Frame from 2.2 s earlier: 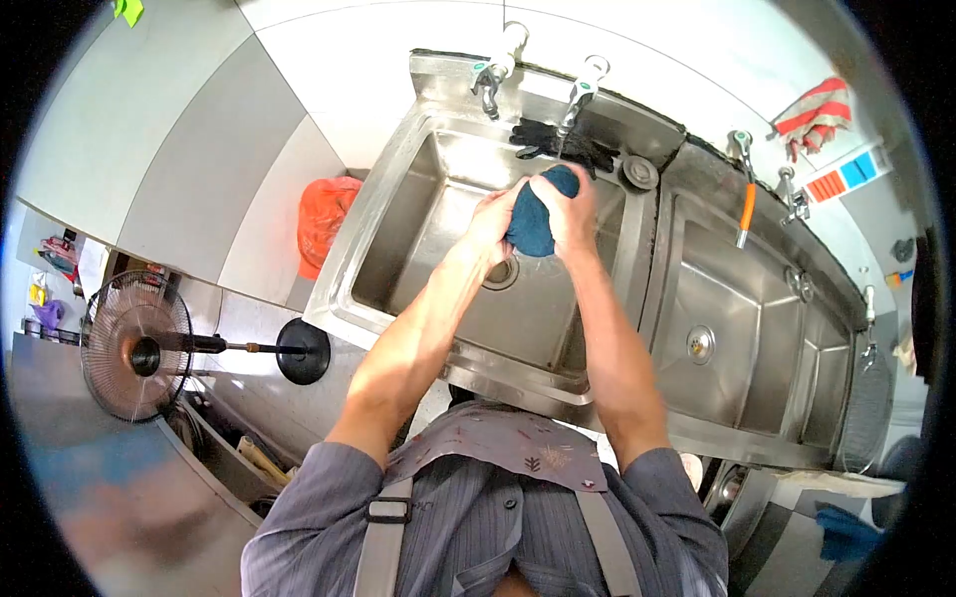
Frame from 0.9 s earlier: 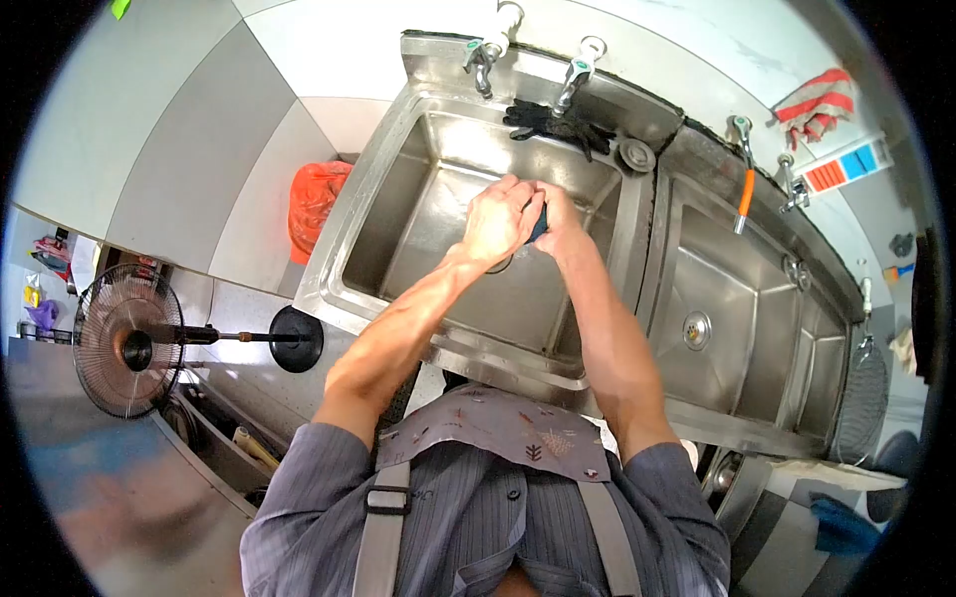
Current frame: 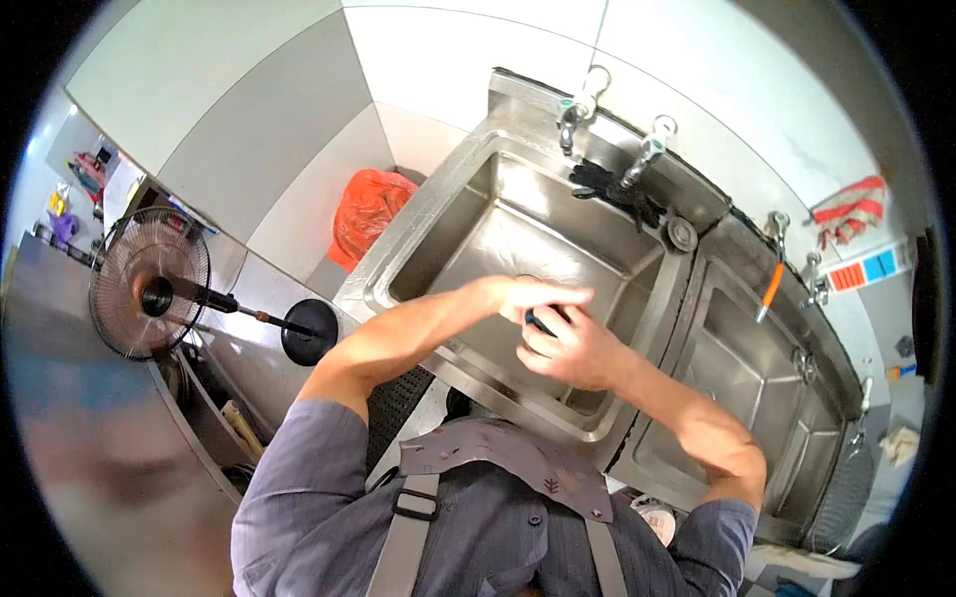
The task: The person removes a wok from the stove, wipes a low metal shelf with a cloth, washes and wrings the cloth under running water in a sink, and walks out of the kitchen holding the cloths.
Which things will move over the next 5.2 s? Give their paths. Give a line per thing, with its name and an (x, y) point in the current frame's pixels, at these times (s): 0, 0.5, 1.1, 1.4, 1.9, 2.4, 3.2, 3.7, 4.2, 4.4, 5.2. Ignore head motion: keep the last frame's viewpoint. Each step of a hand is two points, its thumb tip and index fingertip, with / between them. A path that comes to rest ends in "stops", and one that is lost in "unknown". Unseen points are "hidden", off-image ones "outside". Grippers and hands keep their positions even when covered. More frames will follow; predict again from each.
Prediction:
teal and gray cloth: (541, 318) (559, 320) (548, 313) (541, 295) (531, 283) (527, 293) (547, 360) (402, 522) outside outside outside
left hand: (587, 285)/(588, 318) (584, 282)/(593, 316) (570, 258)/(574, 272) (567, 252)/(572, 262) (561, 254)/(572, 264) (552, 268)/(568, 276) (524, 346)/(549, 339) (359, 515)/(390, 497) outside outside outside
right hand: (546, 362)/(535, 347) (555, 356)/(551, 345) (532, 295)/(545, 294) (525, 274)/(538, 276) (516, 267)/(531, 272) (518, 283)/(526, 285) (562, 351)/(559, 326) (424, 511)/(393, 498) (375, 596)/(364, 583) outside outside

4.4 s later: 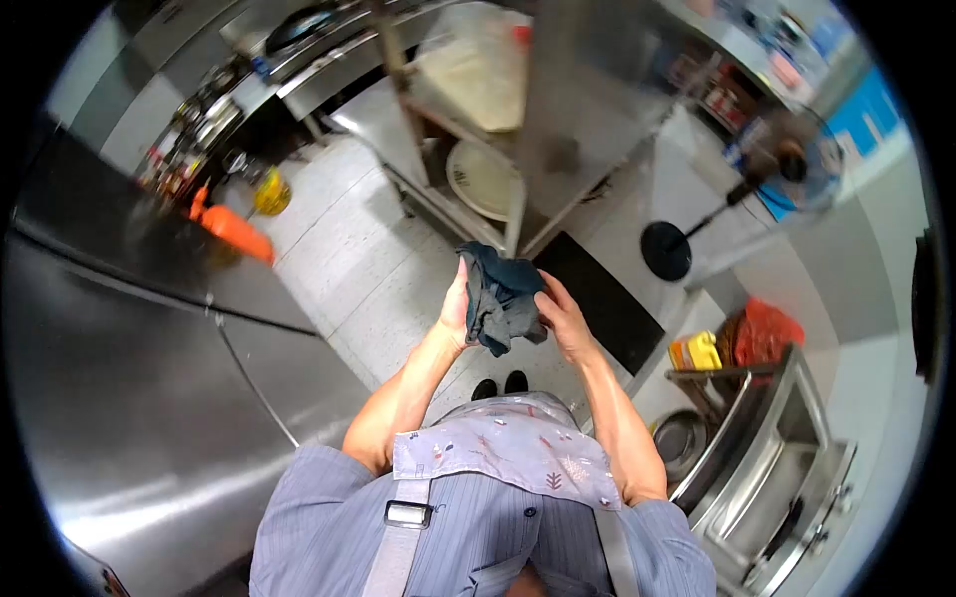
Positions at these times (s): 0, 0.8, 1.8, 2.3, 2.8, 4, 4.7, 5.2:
teal and gray cloth: (500, 297) (328, 261) (224, 150) (253, 94) (295, 45) outside outside outside
dark purple and green rag bundle: hidden hidden (488, 34) (488, 34) (488, 34) (488, 34) (492, 34) (549, 38)
left hand: (462, 256)/(509, 264) (288, 262)/(302, 255) (201, 141)/(213, 135) (245, 84)/(254, 82) (299, 34)/(310, 37) outside outside outside
right hand: (541, 292)/(536, 272) (356, 216)/(352, 235) (250, 142)/(250, 140) (256, 90)/(259, 92) (327, 65)/(332, 60) outside/(410, 0) (488, 12)/(500, 10) (545, 19)/(556, 18)

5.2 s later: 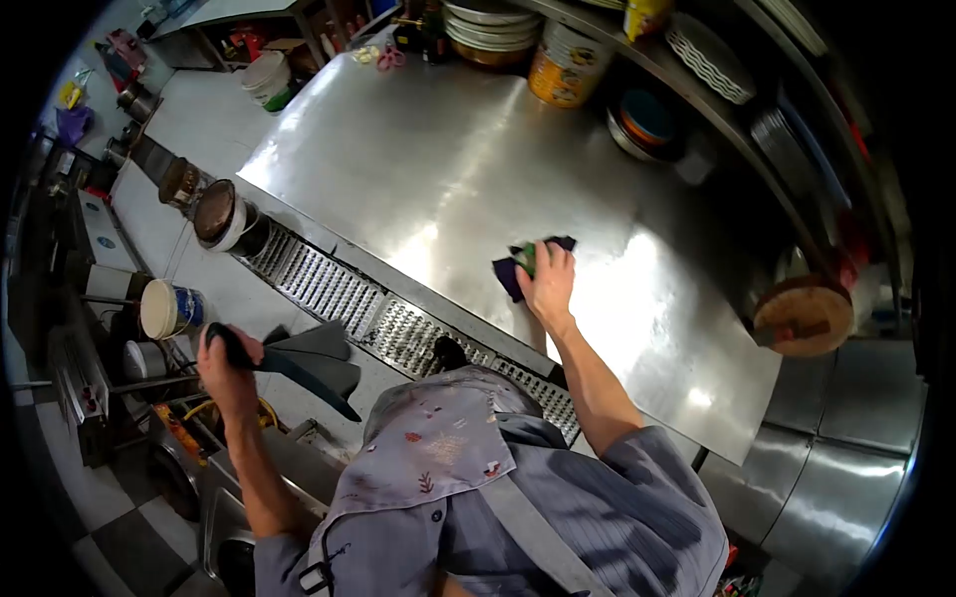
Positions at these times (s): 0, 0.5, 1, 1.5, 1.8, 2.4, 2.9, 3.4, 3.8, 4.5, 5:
teal and gray cloth: (299, 361) (256, 305) (197, 263) (158, 200) (151, 157) (212, 70) (235, 28) outside outside outside outside
dark purple and green rag bundle: (530, 264) (359, 210) (228, 279) (346, 173) (345, 115) (313, 108) (304, 121) (334, 33) (360, 3) outside outside
left hand: (216, 335)/(231, 333) (232, 275)/(264, 267) (193, 247)/(214, 245) (143, 177)/(162, 177) (145, 142)/(157, 141) (219, 55)/(221, 60) (248, 15)/(250, 19) outside outside outside outside
right hand: (522, 271)/(538, 244) (345, 205)/(350, 182) (191, 286)/(187, 240) (308, 175)/(315, 150) (310, 111)/(323, 88) (279, 102)/(291, 82) (276, 109)/(287, 88) (318, 19)/(327, 14) outside outside outside

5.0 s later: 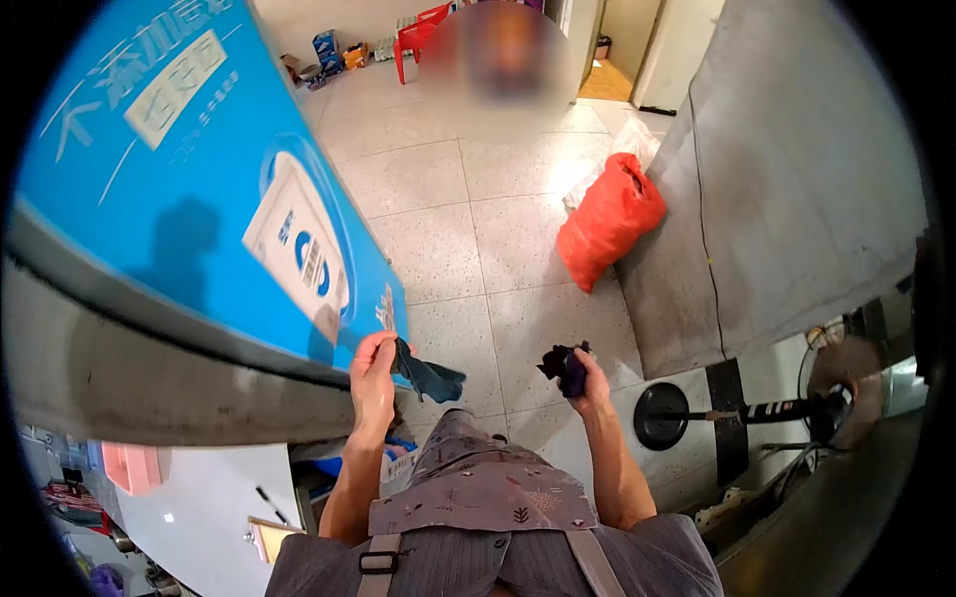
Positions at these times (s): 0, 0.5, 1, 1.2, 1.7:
teal and gray cloth: (426, 375) (451, 178) (476, 148) (444, 159) (428, 139)
dark purple and green rag bundle: (565, 369) (595, 235) (589, 176) (586, 127) (590, 85)
left hand: (386, 340)/(394, 333) (449, 147)/(449, 147) (449, 137)/(448, 142) (424, 160)/(422, 166) (426, 130)/(424, 132)
right hand: (580, 351)/(571, 350) (607, 221)/(596, 223) (601, 166)/(594, 167) (594, 118)/(587, 119) (600, 81)/(595, 83)

